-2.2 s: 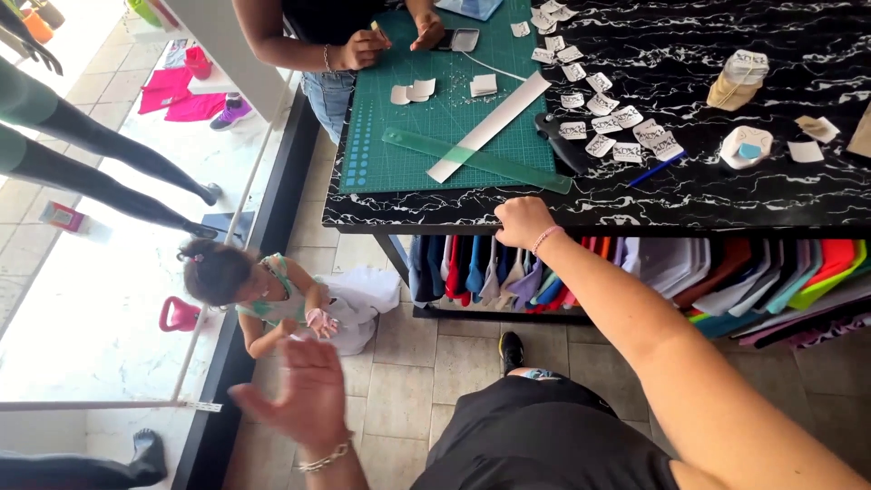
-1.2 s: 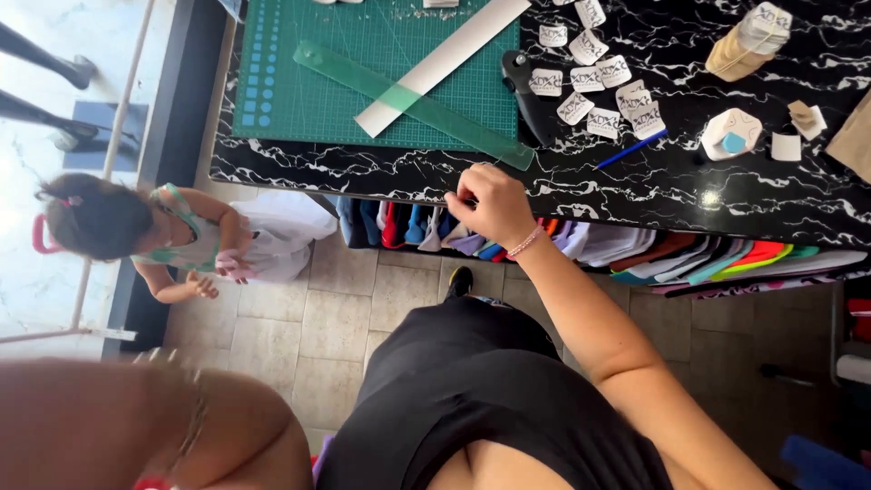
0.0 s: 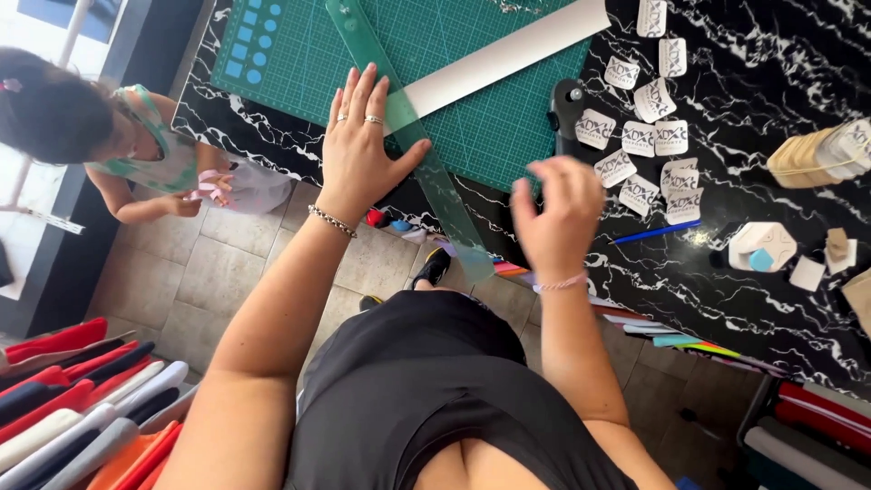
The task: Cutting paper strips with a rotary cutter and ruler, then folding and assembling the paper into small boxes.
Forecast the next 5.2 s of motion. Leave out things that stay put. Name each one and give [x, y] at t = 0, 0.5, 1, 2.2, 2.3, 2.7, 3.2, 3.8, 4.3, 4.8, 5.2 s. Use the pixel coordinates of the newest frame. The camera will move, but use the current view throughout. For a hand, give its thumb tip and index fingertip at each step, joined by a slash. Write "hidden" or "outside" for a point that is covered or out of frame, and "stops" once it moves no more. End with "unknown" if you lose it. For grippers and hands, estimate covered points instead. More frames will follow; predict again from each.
translucent green ruler: [410, 133] [409, 131] [412, 137] [412, 139] [413, 139] [412, 139] [411, 144] [408, 136] [416, 126] [468, 139] [458, 134]
gray and black rotary cutter: [566, 129] [558, 127] [452, 127] [444, 131] [444, 131] [442, 129] [433, 113] [474, 172] [478, 206] [514, 199] [496, 95]
left hand: [428, 140]/[385, 79] [428, 144]/[385, 81] [430, 150]/[381, 84] [426, 150]/[380, 85] [426, 150]/[379, 85] [426, 151]/[380, 83] [426, 151]/[378, 84] [426, 155]/[379, 91] [434, 136]/[386, 81] [480, 128]/[427, 70] [473, 134]/[429, 65]
right hand: [523, 177]/[531, 168] [562, 149]/[565, 124] [455, 140]/[454, 111] [441, 149]/[440, 120] [441, 148]/[439, 121] [440, 150]/[436, 122] [432, 131]/[427, 98] [441, 211]/[487, 187] [470, 236]/[492, 208] [505, 221]/[529, 198] [501, 115]/[509, 102]

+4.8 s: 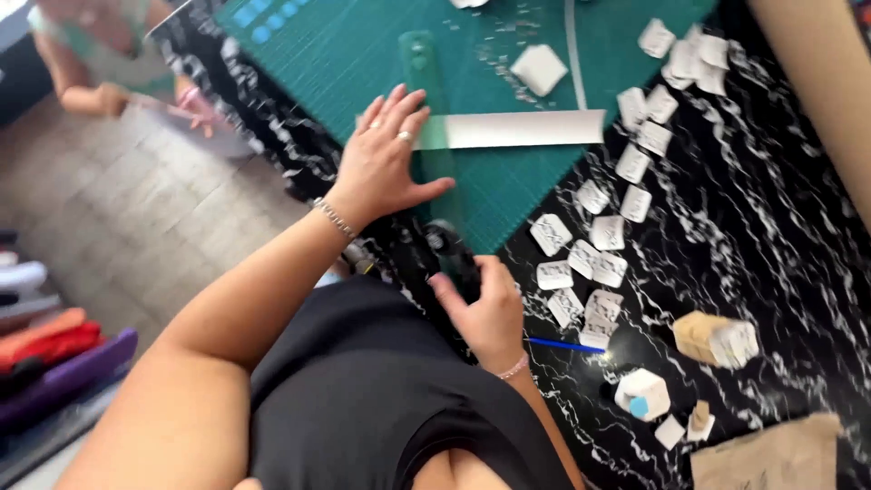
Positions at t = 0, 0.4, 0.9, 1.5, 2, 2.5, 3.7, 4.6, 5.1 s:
translucent green ruler: [438, 188] [433, 176] [432, 173] [431, 174] [430, 174] [430, 173] [440, 170] [474, 207] [452, 251]
gray and black rotary cutter: [456, 261] [482, 160] [470, 162] [464, 166] [459, 155] [460, 118] [474, 220] [504, 266] [483, 281]
white paper strip: [497, 129] [497, 129] [497, 129] [497, 129] [497, 129] [497, 129] [497, 129] [506, 140] [508, 148]
small white paper square: hidden hidden hidden hidden hidden hidden [388, 128] [392, 74] [392, 74]
left hand: [452, 184]/[427, 110] [444, 186]/[431, 106] [442, 186]/[429, 109] [441, 185]/[428, 107] [443, 182]/[430, 105] [441, 186]/[429, 107] [398, 151]/[400, 95] [434, 173]/[430, 136] [452, 203]/[435, 130]
right hand: [437, 279]/[468, 267] [475, 183]/[488, 174] [465, 182]/[480, 174] [456, 188]/[476, 185] [451, 181]/[472, 185] [452, 139]/[470, 141] [449, 243]/[480, 240] [477, 283]/[507, 278] [460, 289]/[489, 293]

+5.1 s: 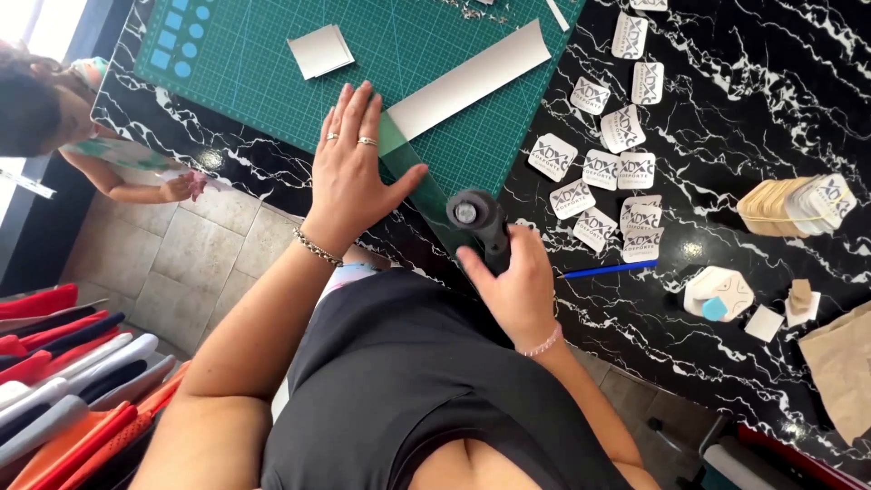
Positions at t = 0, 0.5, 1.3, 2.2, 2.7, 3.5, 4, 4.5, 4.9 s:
translucent green ruler: [442, 215] [440, 228] [442, 230] [435, 217] [428, 213] [476, 206] [502, 196] [467, 204] [449, 218]
gray and black rotary cutter: [485, 234] [457, 125] [454, 130] [431, 145] [406, 96] [511, 217] [535, 213] [495, 224] [458, 223]
white paper strip: [460, 88] [460, 88] [460, 88] [460, 88] [460, 88] [460, 88] [460, 88] [444, 102] [426, 108]
small white paper square: hidden hidden hidden hidden hidden [385, 133] [315, 55] stops
left hand: [426, 164]/[378, 95] [429, 168]/[370, 81] [430, 169]/[372, 76] [428, 170]/[361, 75] [418, 154]/[357, 74] [399, 163]/[357, 88] [388, 97]/[335, 24] [405, 155]/[373, 90] [369, 172]/[347, 112]
right hand: [463, 251]/[496, 244] [448, 143]/[470, 152] [449, 147]/[476, 152] [435, 172]/[459, 167] [412, 125]/[429, 119] [473, 247]/[516, 232] [494, 235]/[540, 220] [469, 247]/[506, 226] [451, 246]/[479, 219]

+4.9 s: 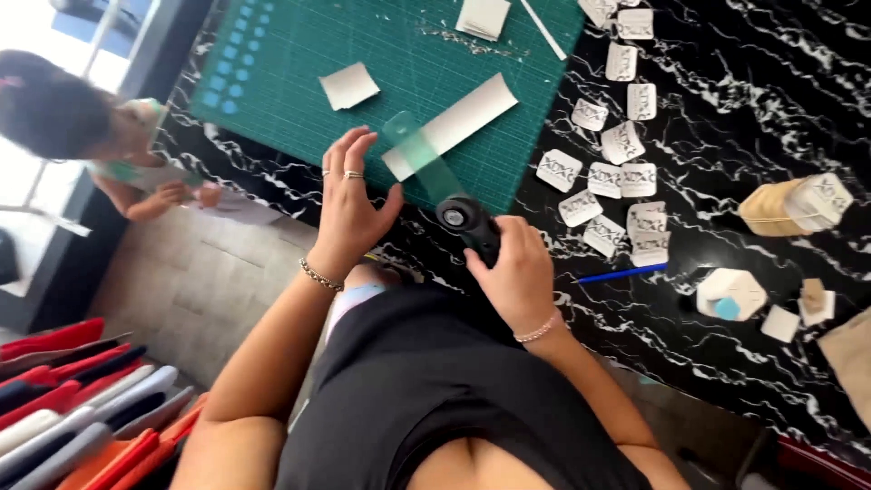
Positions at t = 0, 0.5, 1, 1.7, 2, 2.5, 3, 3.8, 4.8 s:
translucent green ruler: [467, 229] [463, 237] [468, 256] [452, 240] [469, 243] [473, 243] [470, 241] [455, 234] [504, 211]
gray and black rotary cutter: [475, 233] [473, 220] [474, 134] [454, 125] [470, 127] [471, 130] [460, 169] [426, 123] [542, 197]
left hand: [394, 188]/[376, 135] [444, 197]/[400, 137] [446, 201]/[396, 142] [438, 207]/[382, 134] [454, 204]/[399, 142] [458, 205]/[402, 140] [454, 205]/[398, 138] [449, 209]/[394, 144] [361, 120]/[312, 63]
right hand: [469, 255]/[495, 228] [456, 236]/[492, 220] [454, 156]/[474, 149] [450, 146]/[456, 130] [460, 143]/[473, 147] [464, 148]/[476, 152] [461, 191]/[481, 178] [423, 145]/[451, 136] [496, 231]/[536, 213]

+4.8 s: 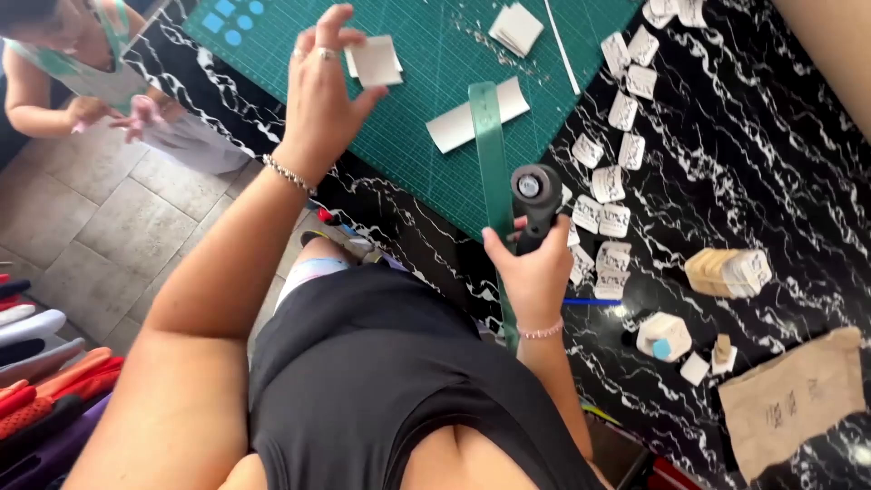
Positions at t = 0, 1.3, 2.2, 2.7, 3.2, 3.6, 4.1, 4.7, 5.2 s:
translucent green ruler: [499, 215] [466, 241] [464, 237] [464, 234] [463, 223] [494, 210] [502, 203] [475, 213] [466, 229]
gray and black rotary cutter: [538, 210] [500, 148] [476, 166] [466, 136] [477, 195] [530, 198] [539, 191] [498, 188] [544, 132]
white paper strip: [476, 114] [476, 114] [476, 114] [476, 114] [476, 114] [476, 114] [486, 129] [479, 135] [479, 135]
small white paper square: hidden hidden hidden hidden [432, 145] [430, 136] [368, 56] stops
left hand: [377, 89]/[349, 15] [463, 187]/[442, 117] [463, 185]/[438, 117] [458, 187]/[435, 122] [442, 169]/[426, 118] [426, 165]/[415, 117] [467, 154]/[453, 117] [478, 172]/[468, 107] [474, 175]/[464, 110]
right hand: [488, 232]/[529, 224] [494, 168]/[501, 166] [469, 193]/[491, 197] [463, 162]/[483, 163] [444, 238]/[498, 200] [485, 232]/[530, 213] [491, 222]/[539, 204] [461, 221]/[509, 205] [522, 150]/[523, 146]

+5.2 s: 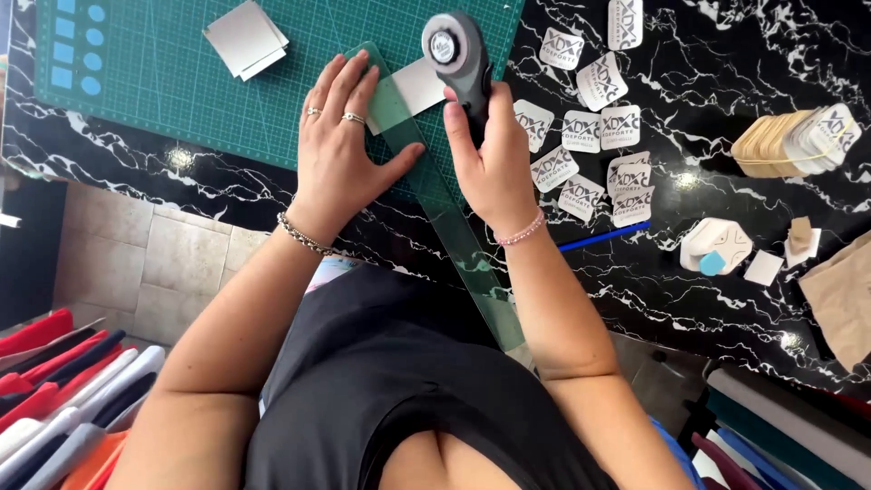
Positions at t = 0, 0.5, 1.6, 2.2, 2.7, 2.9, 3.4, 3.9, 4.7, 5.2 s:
translucent green ruler: [438, 201] [438, 198] [439, 195] [445, 220] [450, 217] [450, 217] [550, 135] [755, 78] [728, 121] [732, 131]
gray and black rotary cutter: [467, 75] [448, 124] [422, 116] [440, 71] [722, 125] [709, 170] stops
small white paper square: [245, 38] [245, 38] [245, 38] [245, 38] [245, 38] [245, 38] [245, 38] [245, 38] [266, 33] outside
small white paper square: hidden hidden hidden [385, 103] [385, 103] [385, 103] [385, 103] [412, 86] hidden hidden
left hand: [419, 143]/[375, 69] [422, 143]/[372, 67] [419, 143]/[371, 67] [415, 154]/[367, 80] [356, 144]/[337, 70] [382, 144]/[335, 61] [402, 130]/[373, 60] [432, 112]/[424, 56] [267, 64]/outside outside
right hand: [450, 107]/[456, 95] [452, 145]/[470, 138] [429, 146]/[454, 144] [439, 98]/[461, 106] [687, 155]/[733, 128] [486, 235]/[518, 189] [545, 239]/[587, 215] [710, 165]/[770, 139] [694, 299]/[720, 295] [682, 334]/[696, 329]

